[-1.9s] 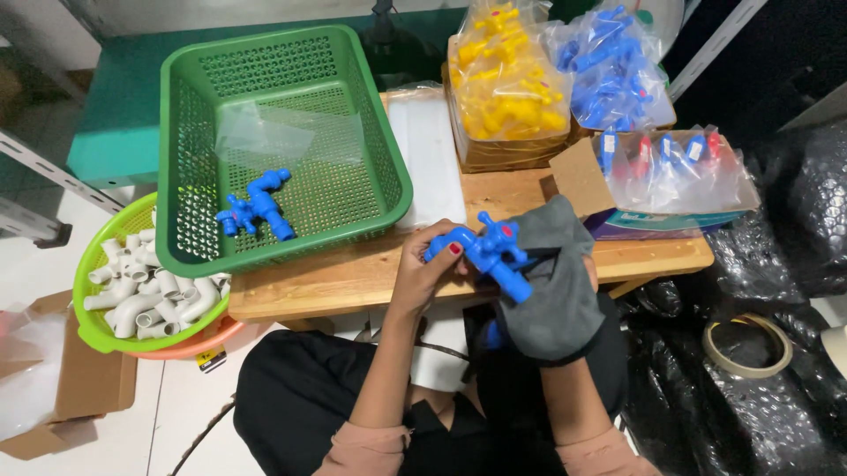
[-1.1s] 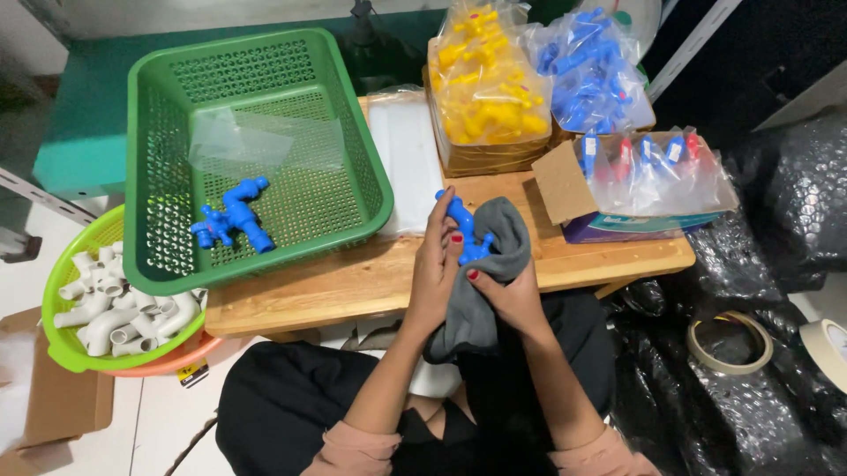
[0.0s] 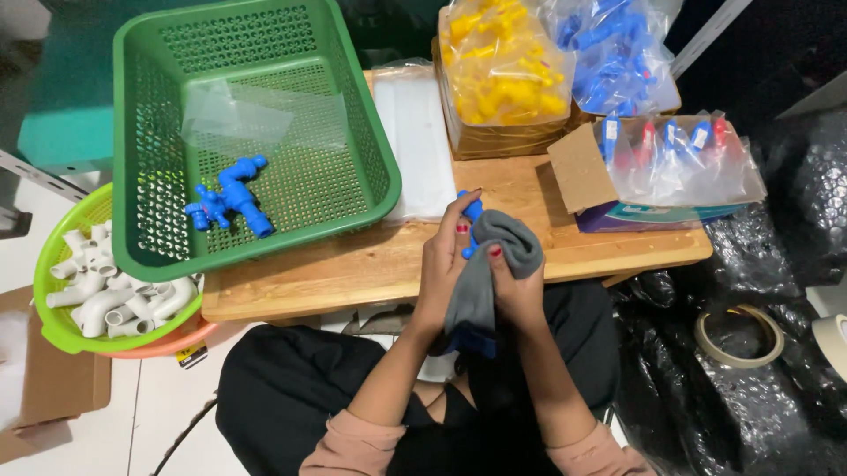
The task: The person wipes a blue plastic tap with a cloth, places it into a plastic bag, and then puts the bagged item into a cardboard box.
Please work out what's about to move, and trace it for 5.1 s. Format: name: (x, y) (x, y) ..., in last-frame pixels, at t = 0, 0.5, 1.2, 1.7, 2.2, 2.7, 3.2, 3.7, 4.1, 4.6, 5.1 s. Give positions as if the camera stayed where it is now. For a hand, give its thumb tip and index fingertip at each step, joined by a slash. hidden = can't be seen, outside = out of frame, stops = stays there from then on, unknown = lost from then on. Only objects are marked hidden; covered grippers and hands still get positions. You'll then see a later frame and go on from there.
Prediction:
blue plastic tap: (472, 222) (468, 219) (461, 232) (464, 238) (471, 240) (464, 265) (474, 248) (483, 269) (472, 269) (463, 230) (449, 210)
grey cloth with blue lining: (488, 271) (487, 271) (489, 274) (482, 285) (542, 248) (508, 282) (499, 289) (505, 304) (504, 297) (538, 236) (475, 253)
left hand: (461, 222)/(479, 188) (477, 227)/(464, 187) (438, 218)/(443, 187) (439, 216)/(452, 192) (454, 217)/(457, 190) (470, 227)/(485, 191) (458, 235)/(458, 189) (483, 235)/(490, 191) (475, 230)/(478, 186) (452, 225)/(426, 174) (440, 225)/(409, 173)
right hand: (491, 243)/(499, 223) (477, 240)/(487, 220) (477, 252)/(487, 243) (480, 253)/(482, 265) (508, 241)/(525, 206) (508, 289)/(492, 249) (491, 258)/(496, 261) (507, 299)/(495, 285) (492, 283)/(500, 278) (546, 217)/(563, 199) (491, 259)/(457, 227)

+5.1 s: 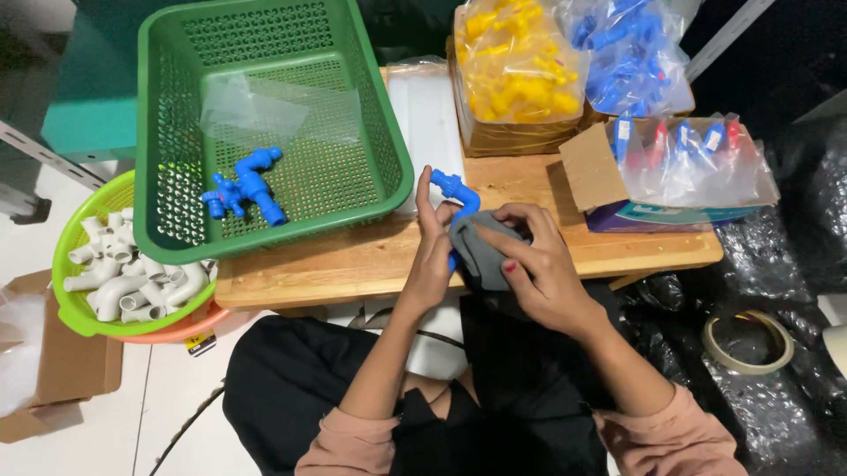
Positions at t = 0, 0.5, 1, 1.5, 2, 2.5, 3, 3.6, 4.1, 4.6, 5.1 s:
blue plastic tap: (463, 209) (463, 214) (460, 214) (461, 228) (450, 229) (457, 237) (464, 242) (482, 249) (467, 250) (481, 236) (482, 222)
grey cloth with blue lining: (488, 251) (501, 244) (500, 257) (522, 263) (493, 275) (487, 283) (507, 289) (541, 271) (531, 290) (545, 246) (523, 251)
left hand: (454, 223)/(425, 171) (459, 229)/(422, 179) (453, 222)/(462, 216) (464, 232)/(471, 227) (439, 233)/(448, 216) (466, 240)/(471, 231) (470, 234)/(480, 231) (488, 259)/(470, 203) (460, 239)/(444, 185) (491, 228)/(446, 180) (487, 205)/(440, 173)
right hand: (505, 258)/(472, 225) (481, 244)/(488, 235) (481, 255)/(488, 249) (541, 204)/(535, 212) (494, 240)/(495, 219) (513, 236)/(502, 258) (502, 247)/(506, 252) (554, 230)/(552, 205) (482, 234)/(498, 234) (495, 197)/(513, 178) (499, 229)/(500, 200)

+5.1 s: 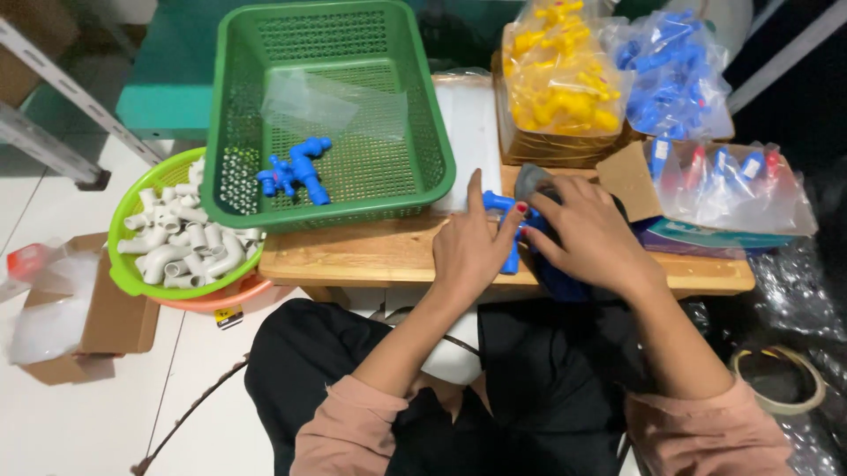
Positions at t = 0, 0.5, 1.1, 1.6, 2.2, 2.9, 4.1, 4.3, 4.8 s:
grey cloth with blue lining: (559, 235) (582, 241) stops
clear plastic bag: (345, 110) (345, 110) (368, 111) (392, 98) (546, 157) (545, 187) (457, 350) (444, 365) (500, 383)
left hand: (520, 206)/(476, 174) (431, 98)/(419, 113) (384, 134)/(355, 119) (381, 116)/(382, 95) (459, 201)/(478, 173) (430, 203)/(400, 113) (472, 310)/(504, 286) (450, 324)/(483, 317) (478, 329)/(479, 329)
right hand: (528, 233)/(531, 206) (431, 151)/(424, 147) (412, 168)/(417, 157) (417, 90)/(408, 89) (645, 114)/(681, 71) (655, 154)/(681, 132) (495, 370)/(486, 353) (505, 405)/(489, 389) (529, 324)/(530, 329)

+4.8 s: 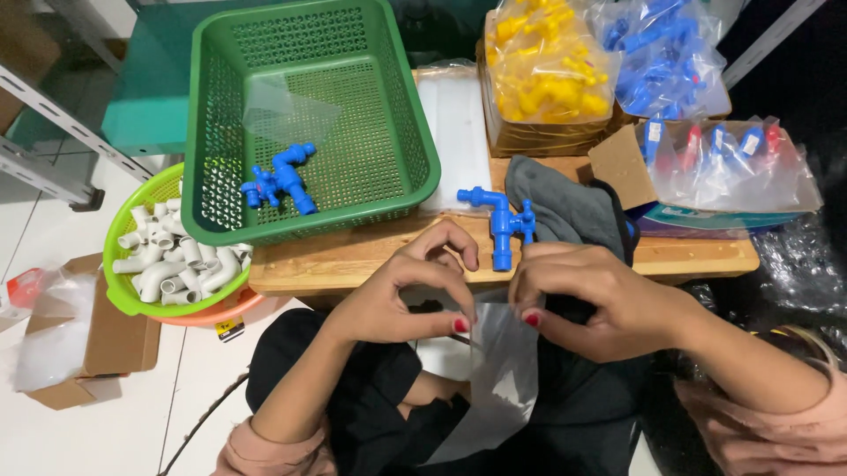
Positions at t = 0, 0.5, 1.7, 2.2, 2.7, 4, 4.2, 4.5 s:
blue plastic tap: (502, 221) (500, 220) (525, 220) (506, 243) (518, 292) (540, 371) (543, 380) (537, 374)
clear plastic bag: (498, 377) (439, 350) (435, 318) (443, 327) (468, 379) (506, 421) (511, 425) (515, 421)
left hand: (472, 322)/(473, 322) (479, 287)/(493, 290) (472, 270)/(480, 272) (484, 279)/(490, 280) (481, 305)/(500, 311) (496, 346)/(496, 369) (492, 363)/(502, 383) (499, 352)/(493, 371)
right hand: (524, 314)/(526, 319) (505, 236)/(513, 203) (549, 253)/(527, 206) (537, 270)/(496, 238) (535, 314)/(536, 255) (579, 373)/(544, 340) (581, 382)/(540, 352) (572, 368)/(532, 328)

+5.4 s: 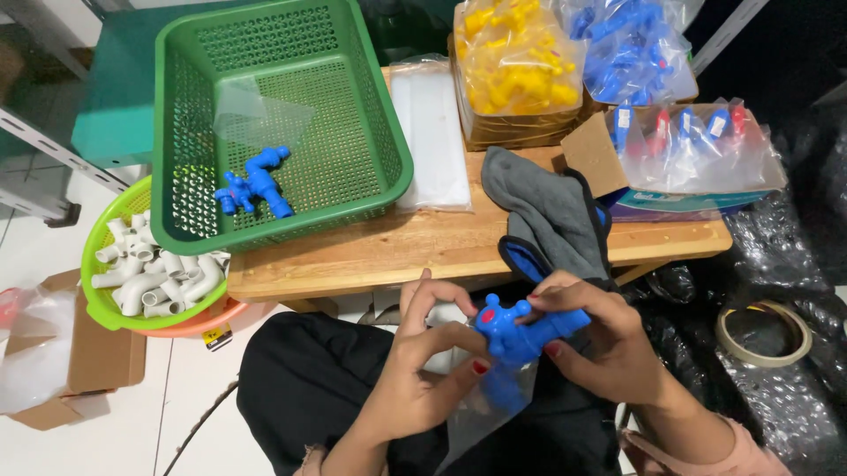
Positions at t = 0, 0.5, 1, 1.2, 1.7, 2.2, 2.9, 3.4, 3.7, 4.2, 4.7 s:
blue plastic tap: (516, 344) (513, 369) (510, 421) (510, 440) (494, 382) (482, 377) (498, 356) (497, 284) (502, 227) (486, 235) (484, 248)
clear plastic bag: (487, 403) (513, 410) (515, 432) (513, 439) (518, 398) (488, 367) (507, 332) (508, 285) (500, 256) (486, 254) (482, 249)
left hand: (486, 359)/(486, 360) (462, 344)/(461, 356) (467, 372)/(463, 383) (480, 376)/(482, 386) (429, 310)/(447, 318) (447, 312)/(461, 323) (512, 378)/(510, 325) (496, 309)/(483, 244) (506, 274)/(496, 229) (475, 280)/(477, 274) (482, 291)/(473, 255)
right hand: (546, 344)/(534, 303) (551, 375)/(528, 353) (561, 421)/(536, 421) (539, 427)/(502, 419) (505, 369)/(495, 334) (506, 363)/(482, 340) (559, 318)/(551, 322) (502, 310)/(499, 234) (510, 257)/(496, 242) (497, 285)/(487, 262) (500, 246)/(505, 265)

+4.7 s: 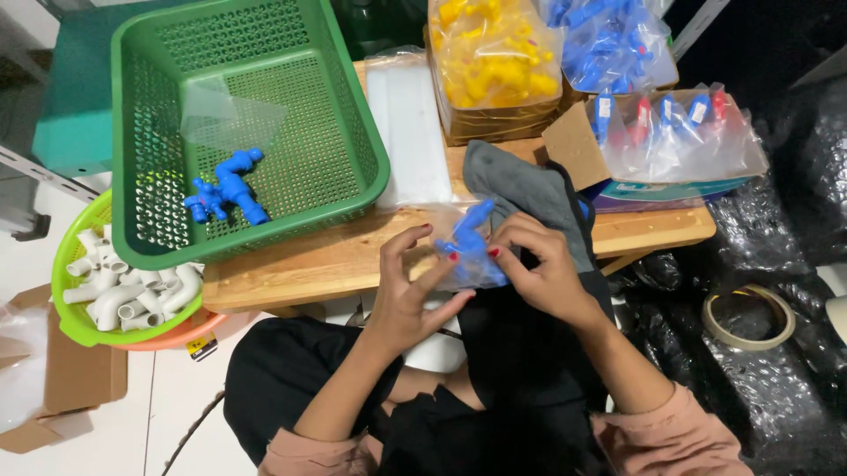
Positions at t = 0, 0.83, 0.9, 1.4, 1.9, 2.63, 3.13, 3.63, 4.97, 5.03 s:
blue plastic tap: (470, 246) (482, 226) (480, 219) (520, 178) (541, 208) (525, 247) (578, 252) (599, 138) (613, 26) (610, 30)
clear plastic bag: (468, 247) (479, 223) (478, 215) (512, 198) (537, 212) (524, 238) (589, 252) (612, 136) (621, 27) (618, 31)
left hand: (471, 290)/(459, 254) (484, 261)/(472, 197) (485, 257)/(466, 190) (523, 174)/(518, 158) (546, 238)/(536, 127) (515, 209)/(524, 179) (561, 303)/(560, 198) (598, 134)/(571, 100) outside outside
right hand: (486, 243)/(493, 262) (519, 173)/(508, 182) (535, 171)/(515, 158) (502, 262)/(514, 191) (582, 202)/(593, 144) (537, 196)/(530, 186) (550, 207)/(527, 203) (734, 133)/(636, 100) (650, 19)/(663, 24) (650, 23)/(661, 27)

